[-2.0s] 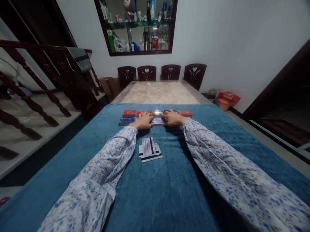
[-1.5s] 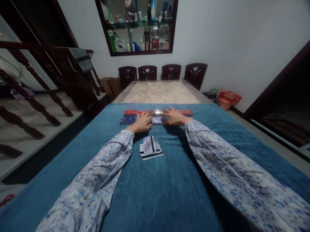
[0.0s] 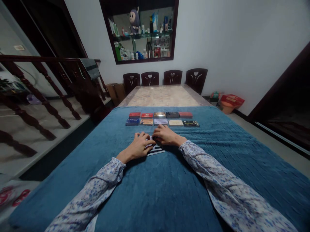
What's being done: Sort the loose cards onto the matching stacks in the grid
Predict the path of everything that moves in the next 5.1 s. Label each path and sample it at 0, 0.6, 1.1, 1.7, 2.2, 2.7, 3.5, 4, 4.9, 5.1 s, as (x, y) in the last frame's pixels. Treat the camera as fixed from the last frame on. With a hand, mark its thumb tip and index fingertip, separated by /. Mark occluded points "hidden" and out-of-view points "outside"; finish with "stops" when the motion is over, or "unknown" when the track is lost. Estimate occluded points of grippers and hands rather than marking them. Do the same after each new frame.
lavender card with magnetic stripe: (152, 142) (149, 140) (149, 141) (148, 142) (147, 141) (147, 137) (148, 136) stops
left hand: (152, 147)/(155, 145) (150, 147)/(146, 144) (146, 146)/(146, 145) (144, 148)/(146, 145) (142, 145)/(144, 146) (139, 139)/(143, 138) (140, 139)/(144, 134) (140, 139)/(143, 133) (142, 140)/(144, 131) (143, 140)/(144, 131)
right hand: (156, 140)/(151, 139) (156, 142)/(154, 141) (156, 143)/(151, 141) (155, 143)/(150, 141) (153, 141)/(150, 141) (152, 134)/(150, 134) (155, 136)/(150, 131) (155, 138)/(149, 130) stops

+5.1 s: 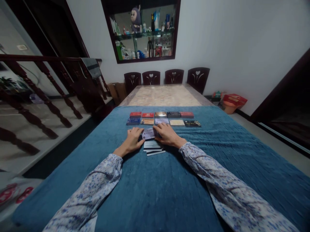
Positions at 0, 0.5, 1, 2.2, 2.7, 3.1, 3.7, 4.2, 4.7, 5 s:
lavender card with magnetic stripe: (149, 134) (153, 129) (160, 122) stops
left hand: (144, 139)/(145, 131) (148, 135)/(150, 127) (154, 128)/(156, 122) (156, 125)/(157, 123) (156, 125)/(157, 123) (157, 125)/(157, 123) (157, 125)/(158, 122) (153, 127)/(157, 123) (146, 138)/(150, 135) (146, 145)/(149, 142)
right hand: (156, 138)/(153, 128) (160, 134)/(158, 126) (166, 128)/(164, 122) (167, 125)/(166, 120) (167, 126)/(167, 122) (167, 125)/(167, 122) (167, 126)/(166, 120) (167, 124)/(164, 119) (164, 133)/(161, 130) (161, 141)/(158, 137)

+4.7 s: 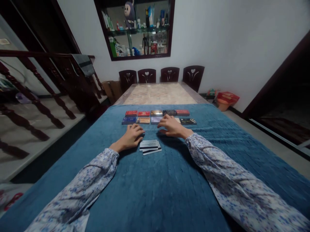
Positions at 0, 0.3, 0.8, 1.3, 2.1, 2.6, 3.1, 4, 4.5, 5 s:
silver-gray card with magnetic stripe: (149, 144) (149, 144) (148, 144) (148, 144) (148, 138) (148, 136) (147, 135) (147, 134) stops
left hand: (142, 138)/(146, 134) (142, 144)/(145, 141) (141, 150)/(144, 145) (141, 149)/(143, 147) (140, 137)/(140, 142) (139, 136)/(143, 134) (138, 138)/(142, 133) (140, 138)/(143, 130) stops
right hand: (160, 132)/(157, 129) (157, 140)/(154, 136) (156, 148)/(154, 143) (156, 147)/(153, 145) (153, 136)/(156, 140) (155, 133)/(152, 131) (157, 137)/(153, 131) (156, 138)/(152, 130) stops

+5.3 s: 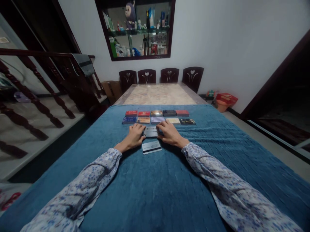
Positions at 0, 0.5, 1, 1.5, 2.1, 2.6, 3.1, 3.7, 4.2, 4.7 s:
silver-gray card with magnetic stripe: (151, 131) (155, 125) (158, 120) stops
left hand: (143, 137)/(147, 128) (148, 130)/(152, 122) (152, 124)/(154, 121) (152, 124)/(152, 122) (152, 124)/(154, 121) (151, 124)/(154, 118) (147, 128)/(150, 124) (142, 141)/(145, 139) (144, 154)/(146, 148) (144, 155)/(146, 149)
right hand: (158, 137)/(156, 128) (163, 130)/(161, 124) (164, 124)/(163, 121) (164, 124)/(163, 121) (165, 123)/(164, 122) (165, 123)/(162, 116) (164, 123)/(163, 125) (161, 137)/(159, 138) (158, 151)/(156, 144) (159, 150)/(156, 146)

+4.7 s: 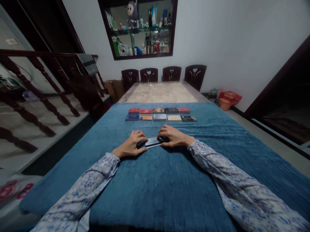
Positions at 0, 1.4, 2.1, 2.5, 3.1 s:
silver-gray card with magnetic stripe: (153, 142) (151, 134) stops
left hand: (147, 149)/(148, 144) (144, 133)/(145, 134) (143, 135)/(146, 130) (144, 138)/(147, 130) (145, 138)/(148, 129)
right hand: (161, 145)/(158, 141) (158, 131)/(155, 130) (159, 135)/(154, 129) (159, 135)/(155, 127) (158, 137)/(156, 130)

